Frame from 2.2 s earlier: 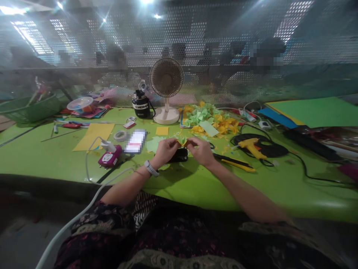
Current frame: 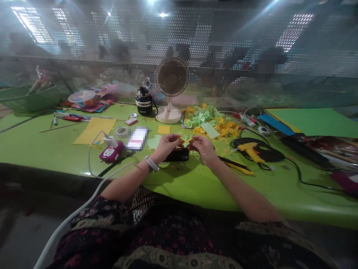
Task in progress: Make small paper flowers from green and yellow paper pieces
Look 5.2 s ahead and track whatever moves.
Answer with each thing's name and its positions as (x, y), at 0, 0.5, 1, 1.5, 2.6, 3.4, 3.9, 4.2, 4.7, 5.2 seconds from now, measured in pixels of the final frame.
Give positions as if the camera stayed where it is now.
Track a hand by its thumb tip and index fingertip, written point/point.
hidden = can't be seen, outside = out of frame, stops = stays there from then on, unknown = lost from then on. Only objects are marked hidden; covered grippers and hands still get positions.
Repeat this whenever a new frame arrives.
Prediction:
small yellow paper flower: (185, 141) (191, 136) (186, 130) (182, 132) (182, 132) hidden hidden hidden hidden hidden
black-handled scissors: (204, 144) (204, 144) (204, 144) (204, 144) (203, 144) (208, 144) (212, 139) (207, 129) (210, 133) (211, 133)
light green paper square: (155, 141) (155, 141) (155, 141) (155, 141) (164, 142) (190, 126) (188, 123) (190, 126) (202, 129) (194, 134)
left hand: (184, 140)/(181, 138) (179, 135)/(178, 134) (167, 125)/(167, 124) (160, 137)/(159, 132) (159, 141)/(159, 137) (177, 131)/(173, 132) (181, 133)/(175, 133) (184, 135)/(180, 137) (182, 140)/(189, 134) (185, 149)/(197, 141)
right hand: (189, 141)/(190, 139) (194, 138)/(192, 139) (190, 130)/(187, 131) (205, 135)/(204, 135) (208, 150)/(210, 147) (209, 151)/(211, 149) (210, 143)/(213, 142) (202, 137)/(207, 137) (197, 140)/(203, 137) (198, 141)/(208, 136)

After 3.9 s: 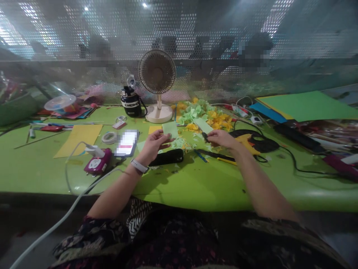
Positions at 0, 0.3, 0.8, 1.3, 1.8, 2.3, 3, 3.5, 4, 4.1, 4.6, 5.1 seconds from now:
black-handled scissors: (205, 136) (198, 128) (202, 131) (203, 132) (203, 133) (193, 141) (185, 147) stops
light green paper square: (170, 129) (173, 132) (185, 135) (183, 138) (185, 138) (183, 143) (158, 131) (157, 135) (159, 137) stops
left hand: (171, 134)/(166, 134) (174, 136)/(171, 137) (174, 142)/(180, 134) (178, 150)/(189, 140) (180, 149)/(180, 132) (185, 152)/(182, 147) (170, 133)/(167, 132) (172, 135)/(170, 134) (173, 138)/(172, 136) stops
right hand: (204, 140)/(206, 139) (194, 136)/(199, 134) (189, 140)/(195, 135) (191, 140)/(201, 134) (191, 142)/(200, 134) (186, 149)/(191, 139) (182, 156)/(188, 150) (180, 159)/(186, 152) stops

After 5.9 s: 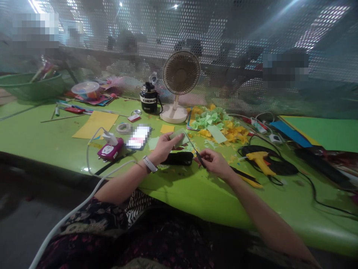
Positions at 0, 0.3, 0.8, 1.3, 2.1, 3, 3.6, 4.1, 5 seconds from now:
black-handled scissors: (196, 152) (196, 151) (195, 152) (195, 152) (195, 153) (198, 154) (205, 155) (213, 148) (217, 151)
light green paper square: (180, 138) (180, 139) (180, 140) (180, 140) (178, 141) (178, 142) (164, 142) stops
black stapler: (178, 158) (178, 158) (178, 158) (178, 158) (178, 158) (178, 158) (178, 158) (175, 158) (183, 166)
left hand: (186, 135)/(183, 137) (186, 136)/(184, 138) (187, 136)/(185, 139) (187, 138)/(185, 141) (185, 138)/(183, 128) (184, 137)/(182, 128) (171, 130)/(170, 123) (181, 155)/(184, 148) (182, 150)/(181, 149)
right hand: (192, 160)/(198, 160) (192, 159)/(198, 160) (192, 160)/(198, 160) (192, 159)/(198, 160) (191, 160)/(196, 161) (190, 159)/(197, 160) (194, 157)/(200, 157) (213, 154)/(218, 156) (213, 153)/(218, 154)

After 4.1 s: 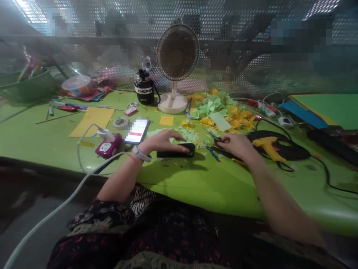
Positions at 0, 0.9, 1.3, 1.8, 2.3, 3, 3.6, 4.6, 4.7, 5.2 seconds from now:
black stapler: (176, 151) (183, 160) stops
blue quilling needle tool: (213, 153) (213, 153) (213, 153) (213, 153) (213, 153) (213, 153) hidden (212, 150) (213, 146) (217, 138)
thin light green paper strip: hidden (185, 138) (190, 137) (198, 140) (201, 131) (205, 138) (202, 139) (197, 138) (198, 137) (202, 138)
left hand: (182, 147)/(184, 140) (183, 141)/(182, 141) (188, 138)/(187, 139) (195, 144)/(196, 143) (199, 136)/(196, 131) (205, 143)/(203, 146) (204, 146)/(204, 147) (195, 134)/(196, 135) (195, 133)/(196, 135) (202, 142)/(202, 142)
right hand: (216, 143)/(222, 145) (216, 142)/(222, 143) (212, 134)/(214, 136) (199, 140)/(201, 142) (209, 134)/(204, 135) (206, 137)/(204, 132) (205, 137)/(206, 140) (212, 155)/(211, 152) (213, 151)/(212, 149) (202, 138)/(205, 137)

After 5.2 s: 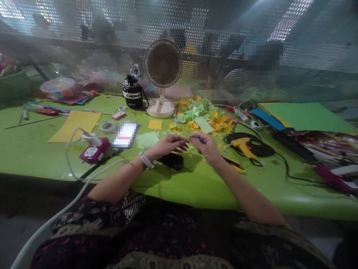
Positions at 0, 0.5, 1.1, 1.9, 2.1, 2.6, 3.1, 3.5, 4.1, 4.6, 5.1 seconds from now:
blue quilling needle tool: (200, 139) (204, 136) (194, 140) (198, 145) (198, 145) (197, 143) (193, 145) (191, 143) (193, 140) stops
left hand: (188, 143)/(188, 144) (189, 146)/(190, 143) (184, 136)/(185, 136) (188, 141)/(186, 141) (188, 142)/(186, 141) (186, 137)/(183, 138) (185, 134)/(180, 137) (185, 135)/(182, 137) (185, 135)/(183, 135) (185, 135)/(179, 136) (184, 135)/(180, 137)
right hand: (188, 140)/(191, 139) (192, 134)/(199, 139) (189, 139)/(190, 147) (190, 143)/(191, 150) (190, 143)/(192, 152) (187, 143)/(187, 142) (185, 144)/(183, 142) (186, 145)/(181, 144) (189, 141)/(186, 142) (186, 143)/(185, 141) (186, 143)/(185, 139)

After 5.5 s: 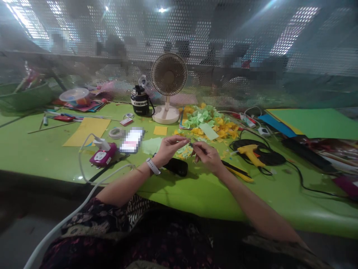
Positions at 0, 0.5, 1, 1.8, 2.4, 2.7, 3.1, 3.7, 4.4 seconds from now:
left hand: (189, 142)/(187, 141) (189, 141)/(186, 141) (188, 141)/(185, 141) (184, 136)/(182, 137) (183, 135)/(182, 136) (184, 136)/(183, 138) (184, 136)/(183, 137) (183, 135)/(182, 136) (189, 143)/(189, 146)
right hand: (193, 148)/(190, 147) (193, 148)/(190, 147) (191, 150)/(191, 148) (190, 151)/(191, 151) (192, 148)/(191, 150) (189, 151)/(192, 151) (187, 152)/(193, 152) (190, 149)/(195, 153) (191, 151)/(190, 151)

